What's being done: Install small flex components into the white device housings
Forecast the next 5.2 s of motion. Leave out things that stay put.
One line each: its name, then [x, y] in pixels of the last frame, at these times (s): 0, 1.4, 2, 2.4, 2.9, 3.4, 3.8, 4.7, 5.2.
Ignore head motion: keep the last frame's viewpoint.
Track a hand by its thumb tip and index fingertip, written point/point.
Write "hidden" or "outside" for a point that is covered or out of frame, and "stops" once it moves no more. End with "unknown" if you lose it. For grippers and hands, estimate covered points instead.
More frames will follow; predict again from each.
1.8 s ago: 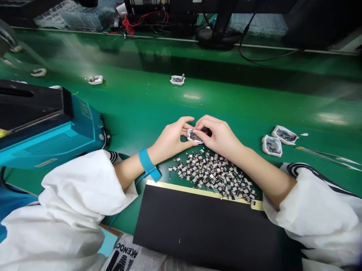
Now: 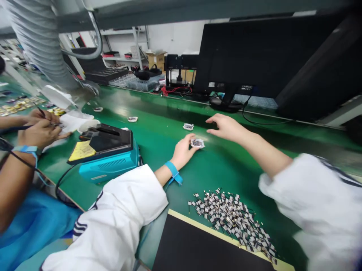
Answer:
white device housing: [197, 143] [180, 136] stops
white device housing: [188, 126] [209, 168] [207, 171] [207, 172] [209, 172] stops
small flex component: hidden hidden [202, 178] [204, 171] [209, 173] [211, 174] stops
left hand: [197, 150]/[195, 137] [203, 188]/[207, 192] [200, 179]/[207, 178] [203, 173]/[206, 172] [207, 173]/[208, 174] [208, 175]/[211, 175] stops
right hand: [206, 134]/[204, 126] [214, 166]/[209, 167] [210, 178]/[206, 166] [209, 180]/[206, 167] [210, 179]/[207, 168] stops

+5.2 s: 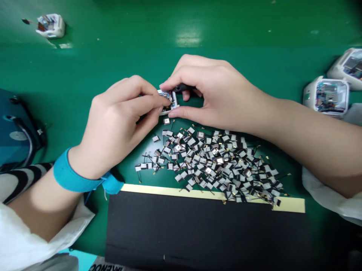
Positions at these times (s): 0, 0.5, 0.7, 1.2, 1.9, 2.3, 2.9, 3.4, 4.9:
white device housing: [168, 102] [168, 102] [167, 102] [165, 94] hidden hidden hidden hidden hidden
small black pressing tool: [185, 88] [184, 88] [184, 89] [190, 69] [181, 81] [174, 93] [180, 89] [181, 82] hidden
left hand: [163, 109]/[169, 103] [164, 109]/[170, 103] [164, 108]/[169, 103] [162, 109]/[171, 104] [159, 108]/[162, 115] [161, 109]/[159, 116] [164, 113]/[166, 96] [165, 114]/[167, 99] [160, 112]/[147, 52]
right hand: [168, 118]/[164, 95] [168, 118]/[163, 94] [169, 118]/[165, 94] [188, 73]/[171, 80] [174, 90]/[184, 92] [168, 100]/[181, 104] [172, 93]/[190, 103] [162, 91]/[187, 96] [156, 90]/[162, 90]

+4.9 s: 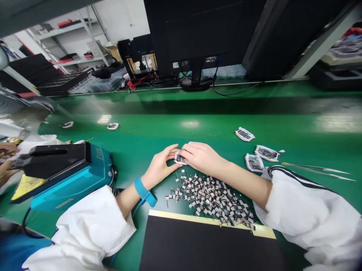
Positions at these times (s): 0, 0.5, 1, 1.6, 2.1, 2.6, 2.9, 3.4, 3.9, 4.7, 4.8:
white device housing: [181, 158] [182, 161] [180, 160] [181, 161] [183, 160] [162, 134] stops
white device housing: [244, 135] [244, 135] [244, 135] [244, 135] [244, 135] [225, 135] [194, 157] [188, 159] [189, 157] [182, 162] [183, 162]
small flex component: hidden hidden hidden hidden hidden hidden [179, 172] [173, 164] [176, 165] [182, 164] [183, 164]
left hand: [183, 166]/[180, 145] [185, 169]/[180, 146] [184, 168]/[177, 149] [184, 169]/[175, 150] [185, 163]/[177, 150] [179, 151]/[186, 144] [180, 172]/[188, 171] [171, 164]/[175, 163] [175, 165]/[177, 166] [181, 165]/[183, 164] [182, 166]/[183, 166]
right hand: [182, 157]/[184, 156] [182, 156]/[180, 156] [182, 154]/[182, 155] [181, 156]/[183, 157] [183, 155]/[180, 154] [220, 136]/[228, 135] [196, 161]/[193, 150] [189, 168]/[188, 153] [196, 160]/[185, 144] [184, 172]/[183, 160] [184, 172]/[182, 160]

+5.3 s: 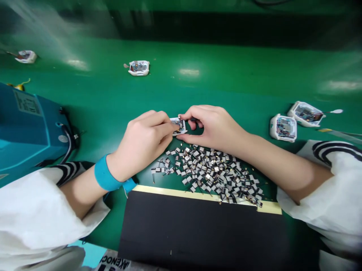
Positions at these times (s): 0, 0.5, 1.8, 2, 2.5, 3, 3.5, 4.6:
white device housing: [178, 126] [182, 127] [185, 129] [185, 129] [186, 128] [173, 125] [167, 127] [167, 129]
small black pressing tool: [193, 120] [194, 120] [194, 119] [194, 119] [200, 112] [200, 117] [192, 123] [188, 124]
right hand: [179, 137]/[183, 124] [180, 137]/[183, 124] [179, 138]/[182, 124] [179, 137]/[182, 123] [188, 122]/[183, 116] [194, 122]/[190, 116] [186, 132]/[180, 127] [184, 126]/[186, 132]

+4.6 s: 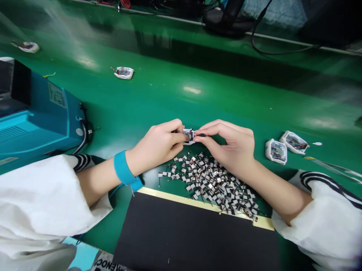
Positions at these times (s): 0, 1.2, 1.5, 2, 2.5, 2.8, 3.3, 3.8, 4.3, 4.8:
white device housing: [188, 136] [199, 128] [191, 133] [195, 134] [195, 140] [200, 143] [200, 137] [197, 137] [192, 135] [192, 138]
left hand: [183, 141]/[184, 146] [183, 142]/[204, 121] [179, 142]/[195, 109] [187, 146]/[197, 108] [189, 151]/[197, 112] [188, 152]/[196, 116] [194, 152]/[193, 116] [194, 154]/[189, 126] [191, 150]/[187, 123] [190, 151]/[187, 125]
right hand: [197, 136]/[198, 142] [197, 132]/[196, 130] [193, 138]/[188, 130] [194, 134]/[192, 132] [191, 137]/[193, 141] [198, 136]/[191, 135] [195, 130]/[194, 133] [197, 136]/[196, 136] [194, 138]/[190, 132] [193, 135]/[188, 134]

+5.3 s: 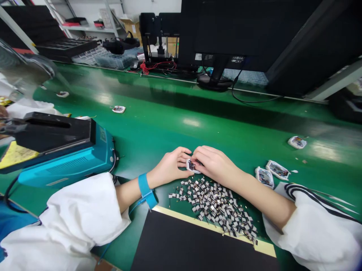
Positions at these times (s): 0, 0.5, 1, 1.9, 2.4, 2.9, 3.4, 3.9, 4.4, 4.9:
white device housing: [192, 166] [192, 166] [184, 135] [165, 112] stops
white device housing: [297, 142] [297, 142] [297, 142] [284, 133] [207, 157] [204, 159] [200, 161] [199, 161] [198, 162] [191, 160]
small flex component: hidden hidden hidden [192, 180] [183, 168] [181, 170] [183, 170] [183, 169] [176, 166] [186, 159]
left hand: [194, 175]/[192, 155] [194, 175]/[192, 156] [184, 141]/[181, 129] [193, 181]/[193, 177] [184, 170]/[183, 169] [179, 166]/[180, 167] [185, 170]/[185, 171] [185, 167]/[185, 168] [177, 167]/[176, 165] [183, 161]/[185, 162]
right hand: [192, 161]/[195, 163] [191, 164]/[194, 163] [270, 139]/[248, 131] [267, 137]/[273, 133] [202, 156]/[197, 153] [202, 169]/[197, 154] [197, 171]/[194, 157] [197, 169]/[193, 157] [197, 169]/[193, 157] [190, 170]/[188, 156]

